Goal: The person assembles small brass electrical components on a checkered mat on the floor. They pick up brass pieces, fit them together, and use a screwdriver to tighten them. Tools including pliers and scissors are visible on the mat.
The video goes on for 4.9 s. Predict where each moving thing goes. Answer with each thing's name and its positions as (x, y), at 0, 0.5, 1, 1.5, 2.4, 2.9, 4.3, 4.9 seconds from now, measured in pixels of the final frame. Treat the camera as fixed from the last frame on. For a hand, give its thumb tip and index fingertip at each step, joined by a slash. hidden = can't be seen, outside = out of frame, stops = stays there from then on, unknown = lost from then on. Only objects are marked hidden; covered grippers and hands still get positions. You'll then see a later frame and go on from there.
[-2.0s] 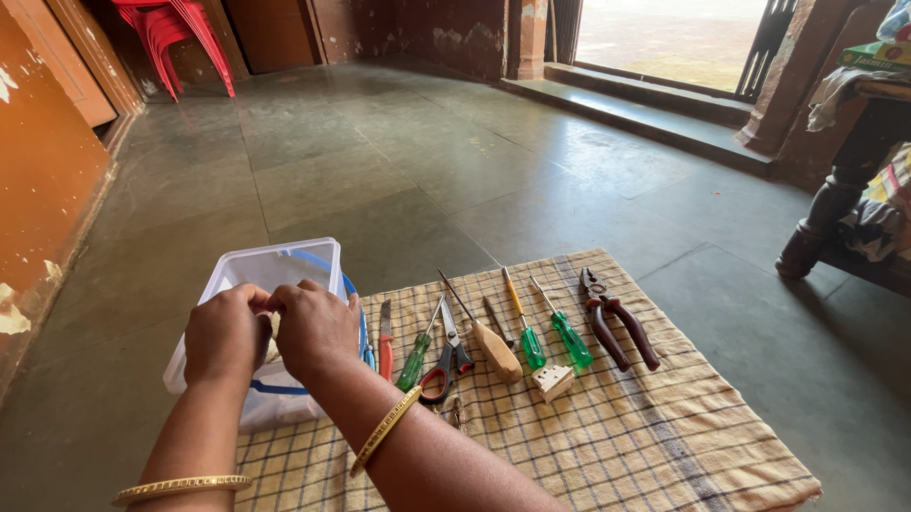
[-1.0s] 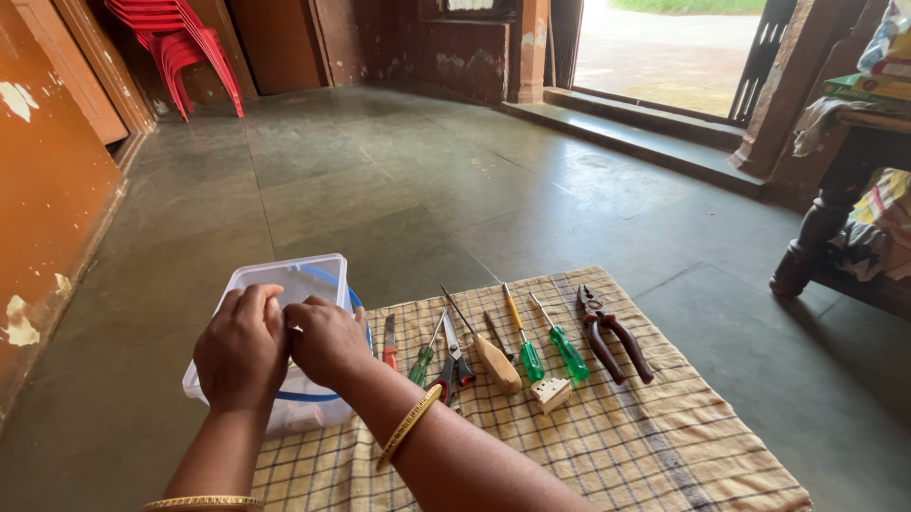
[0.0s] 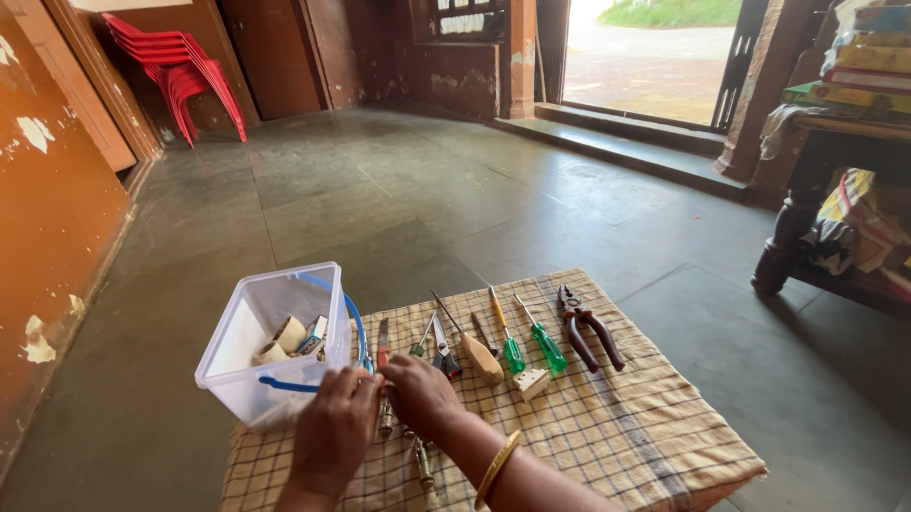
brass anchor bolt: (386, 415) (388, 424) (373, 418) (366, 409) (366, 416) (358, 419) hidden hidden
left hand: (380, 388)/(375, 383) (404, 432)/(383, 412) (364, 423)/(364, 413) (349, 423)/(349, 409) (354, 423)/(353, 413) (344, 422)/(351, 411) (298, 329)/(300, 328) (313, 333)/(311, 329)
right hand: (381, 386)/(377, 383) (400, 416)/(387, 400) (386, 416)/(380, 407) (373, 395)/(373, 391) (362, 399)/(369, 399) (367, 412)/(364, 397) (372, 327)/(363, 342) (383, 327)/(375, 341)

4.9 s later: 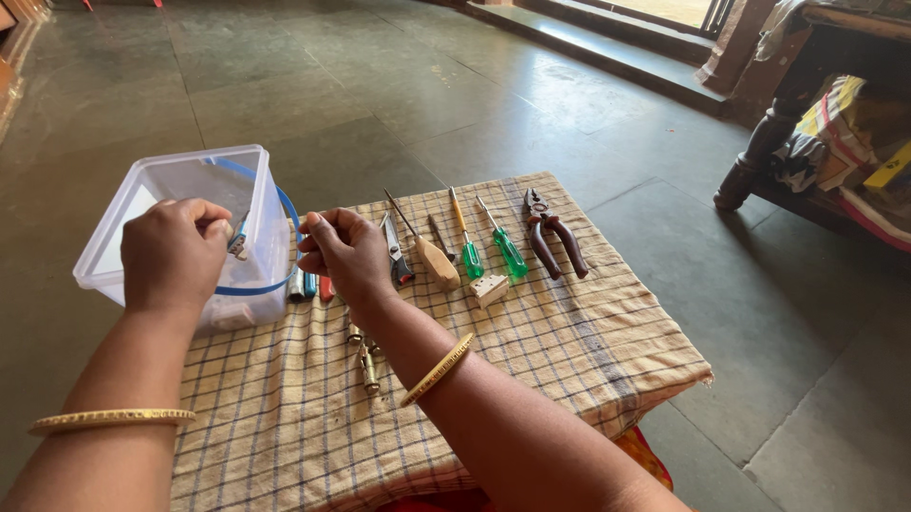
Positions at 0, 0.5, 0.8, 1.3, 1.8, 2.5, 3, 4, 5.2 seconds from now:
brass anchor bolt: (354, 330) (354, 330) (352, 320) (336, 261) (334, 248) (329, 253) (336, 253) stops
left hand: (225, 219)/(222, 214) (342, 286)/(333, 272) (366, 329)/(349, 324) (332, 274)/(328, 272) (318, 263)/(317, 255) (298, 261)/(311, 259) (320, 266)/(318, 259) (307, 259)/(312, 253) (321, 266)/(322, 255)
right hand: (313, 215)/(304, 231) (349, 222)/(341, 237) (352, 232)/(346, 247) (345, 239)/(339, 238) (339, 226)/(340, 224) (340, 229)/(340, 225) stops

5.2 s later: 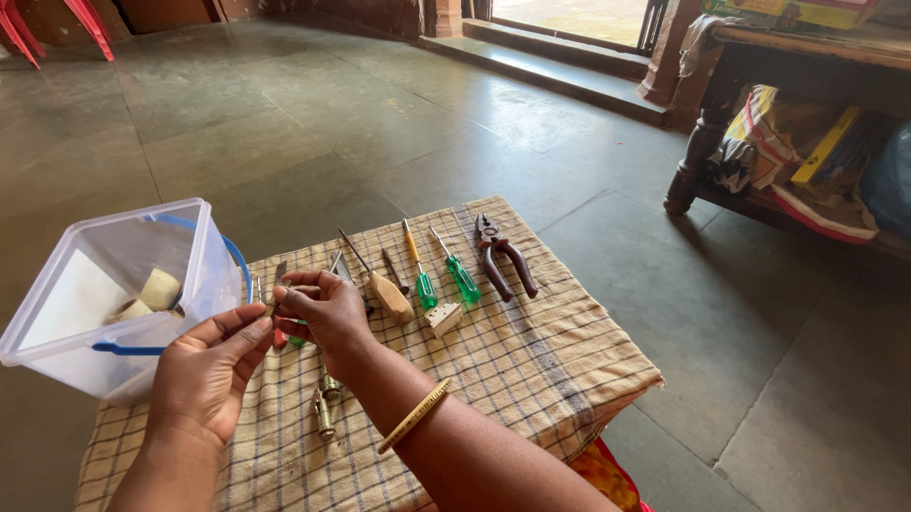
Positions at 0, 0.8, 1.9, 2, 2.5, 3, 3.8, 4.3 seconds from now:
brass anchor bolt: (270, 309) (271, 306) (277, 344) (278, 347) (286, 351) (287, 349) (279, 360) (278, 311)
left hand: (258, 324)/(259, 312) (253, 327)/(246, 319) (270, 357)/(265, 345) (267, 356)/(265, 347) (266, 359)/(264, 348) (268, 361)/(264, 347) (261, 358)/(258, 362) (268, 320)/(263, 312)
right hand: (278, 288)/(284, 281) (281, 289)/(282, 277) (290, 335)/(298, 322) (288, 340)/(299, 328) (294, 354)/(300, 339) (300, 349)/(307, 340) (293, 351)/(302, 346) (299, 306)/(299, 295)

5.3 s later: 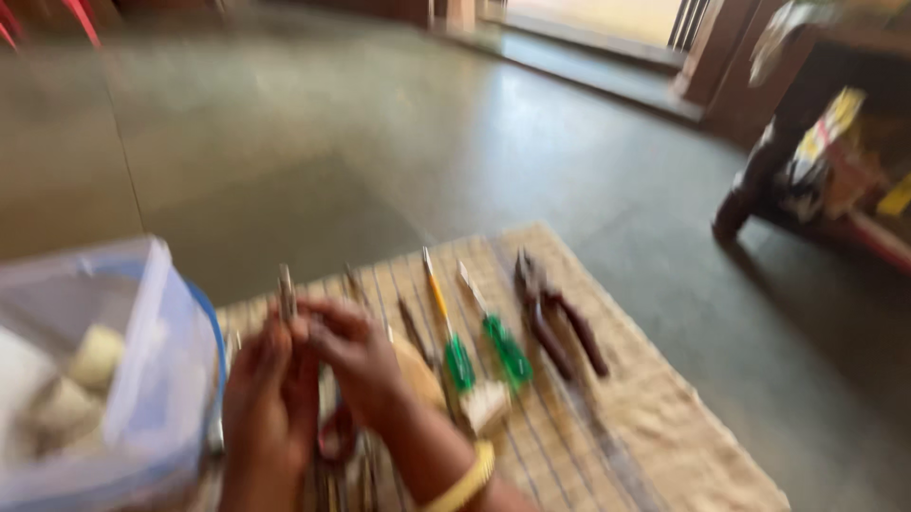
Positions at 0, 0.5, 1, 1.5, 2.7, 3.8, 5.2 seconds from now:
brass anchor bolt: (288, 299) (295, 311) (300, 321) (293, 324) hidden (327, 325) (303, 312)
left hand: (275, 341)/(277, 327) (292, 348)/(292, 329) (275, 349)/(290, 336) (293, 353)/(294, 336) (312, 356)/(312, 353) (301, 346)/(310, 340) (306, 346)/(289, 340)
right hand: (297, 326)/(282, 305) (308, 336)/(293, 323) (312, 334)/(301, 314) (312, 334)/(299, 314) (271, 384)/(265, 356) (350, 309)/(340, 294) (318, 332)/(309, 292)

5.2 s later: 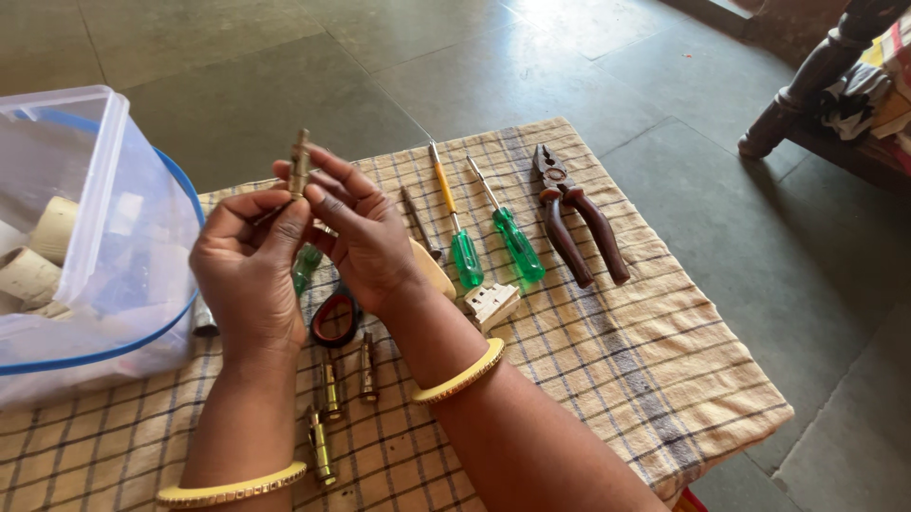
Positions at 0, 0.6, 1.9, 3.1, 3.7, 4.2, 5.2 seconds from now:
brass anchor bolt: (299, 166) (96, 99) hidden hidden hidden hidden hidden
brass anchor bolt: (320, 449) (320, 449) (320, 449) (320, 449) (320, 449) (286, 399) (251, 239)
left hand: (303, 204)/(283, 195) (110, 188)/(102, 184) outside outside (211, 398)/(210, 363) (303, 423)/(278, 378) (246, 246)/(224, 240)
right hand: (315, 191)/(305, 149) (282, 207)/(264, 174) outside outside (245, 388)/(226, 377) (291, 412)/(274, 394) (272, 223)/(265, 196)

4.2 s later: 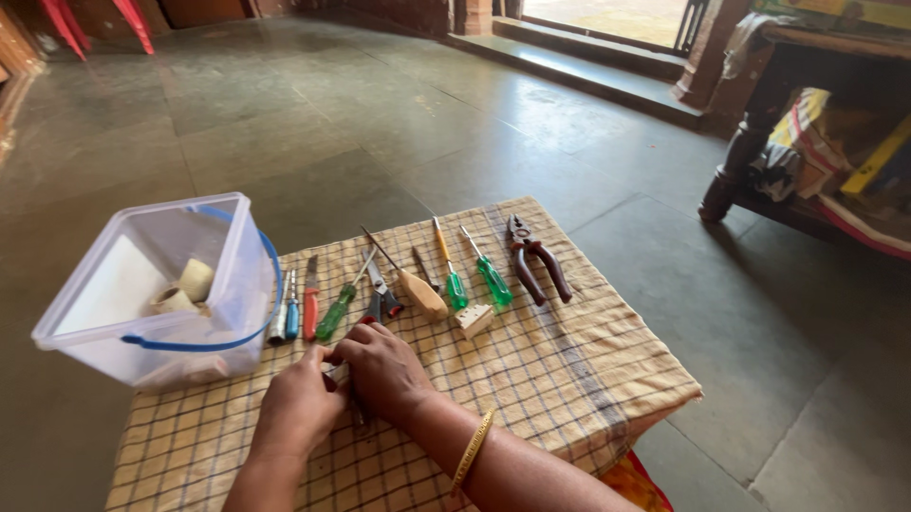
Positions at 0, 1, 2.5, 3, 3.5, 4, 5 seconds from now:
brass anchor bolt: (336, 375) (321, 266) (331, 267) (327, 265) (335, 263) stops
left hand: (349, 383)/(333, 356) (322, 264)/(311, 261) (318, 264)/(315, 258) (328, 264)/(320, 253) (321, 256)/(319, 262) (325, 262)/(321, 259) (342, 270)/(333, 260)
right hand: (343, 370)/(333, 358) (337, 251)/(334, 236) (345, 263)/(345, 252) (344, 260)/(342, 249) (353, 252)/(347, 244) (356, 249)/(349, 244) (349, 255)/(347, 244)

